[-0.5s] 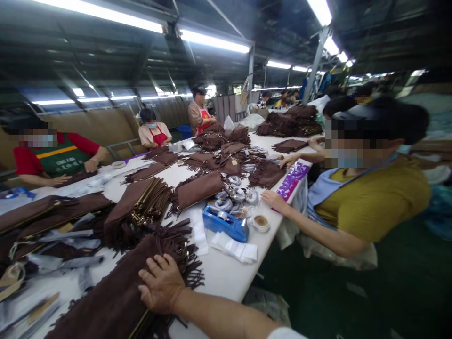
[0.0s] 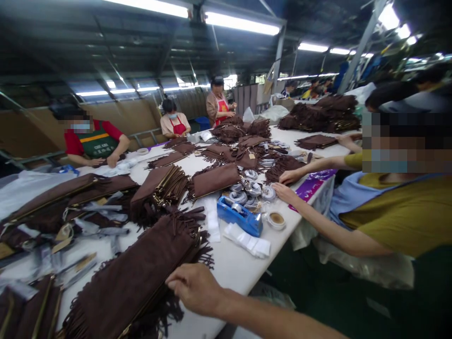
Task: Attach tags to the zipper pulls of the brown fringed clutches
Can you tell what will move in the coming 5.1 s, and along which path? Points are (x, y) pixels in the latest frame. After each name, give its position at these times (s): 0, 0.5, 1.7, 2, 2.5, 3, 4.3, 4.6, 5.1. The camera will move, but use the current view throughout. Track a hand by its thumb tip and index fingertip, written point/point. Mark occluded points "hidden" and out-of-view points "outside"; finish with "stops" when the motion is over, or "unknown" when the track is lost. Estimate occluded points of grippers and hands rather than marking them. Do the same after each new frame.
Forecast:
small clear plastic sleeve: hidden hidden (231, 242) (230, 245) (229, 245) (249, 238) (202, 291) outside outside

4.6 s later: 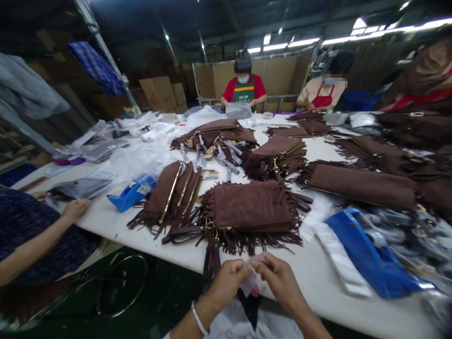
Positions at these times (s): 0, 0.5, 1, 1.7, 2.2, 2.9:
small clear plastic sleeve: (252, 273) (210, 268) (207, 268) (208, 271) (217, 263) (228, 247)
left hand: (254, 268)/(254, 278) (212, 262)/(211, 274) (201, 269)/(203, 277) (204, 271)/(207, 279) (218, 256)/(221, 261) (223, 241)/(227, 241)
right hand: (255, 263)/(258, 273) (231, 235)/(234, 233) (221, 237)/(225, 240) (219, 235)/(213, 246) (225, 233)/(216, 243) (235, 235)/(235, 244)

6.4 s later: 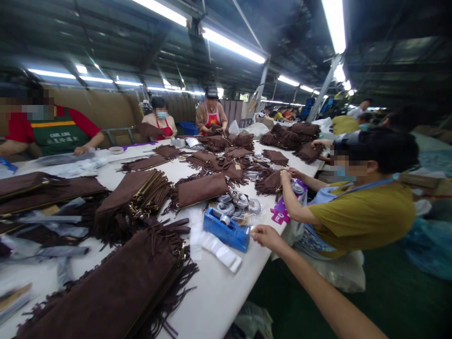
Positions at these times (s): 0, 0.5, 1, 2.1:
piece of clear tape: (223, 246) (161, 326) outside outside

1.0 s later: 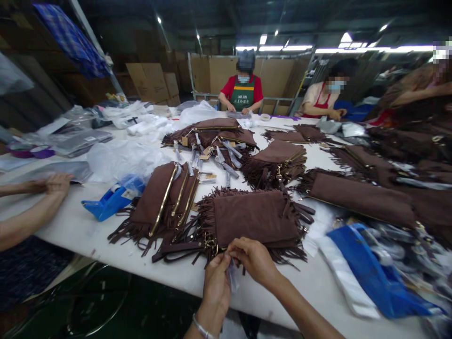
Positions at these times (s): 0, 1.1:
right hand: (236, 252)/(231, 255) (241, 252)/(237, 248)

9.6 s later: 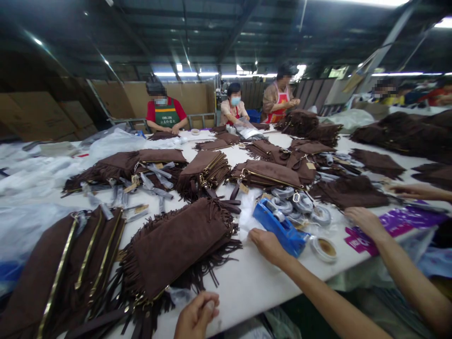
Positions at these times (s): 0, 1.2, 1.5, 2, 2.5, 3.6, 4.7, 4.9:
small clear plastic sleeve: (245, 231) (240, 265) (232, 266) (193, 326) outside hidden outside outside
left hand: (220, 293)/(223, 297) (222, 254)/(230, 244) (233, 273)/(235, 278) outside outside unknown
right hand: (253, 239)/(252, 243) (254, 266)/(254, 273) (238, 257)/(243, 263) (203, 293)/(211, 297) outside outside outside outside

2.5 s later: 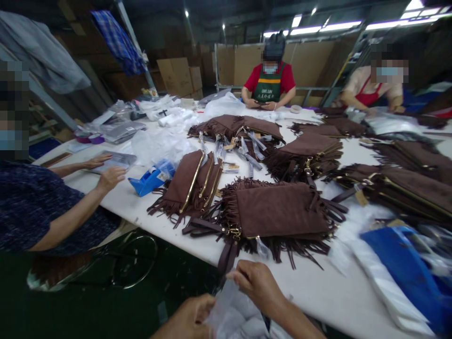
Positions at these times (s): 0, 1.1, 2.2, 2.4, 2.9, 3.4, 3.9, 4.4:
small clear plastic sleeve: (222, 303) hidden (191, 316) (193, 315) (196, 312) (194, 314) (206, 302) (211, 292)
right hand: (230, 273)/(241, 285) (226, 258)/(222, 257) (218, 266)/(220, 259) (217, 266)/(220, 259) (218, 262)/(221, 258) (218, 264)/(221, 258) (216, 270)/(221, 262) (224, 261)/(224, 267)

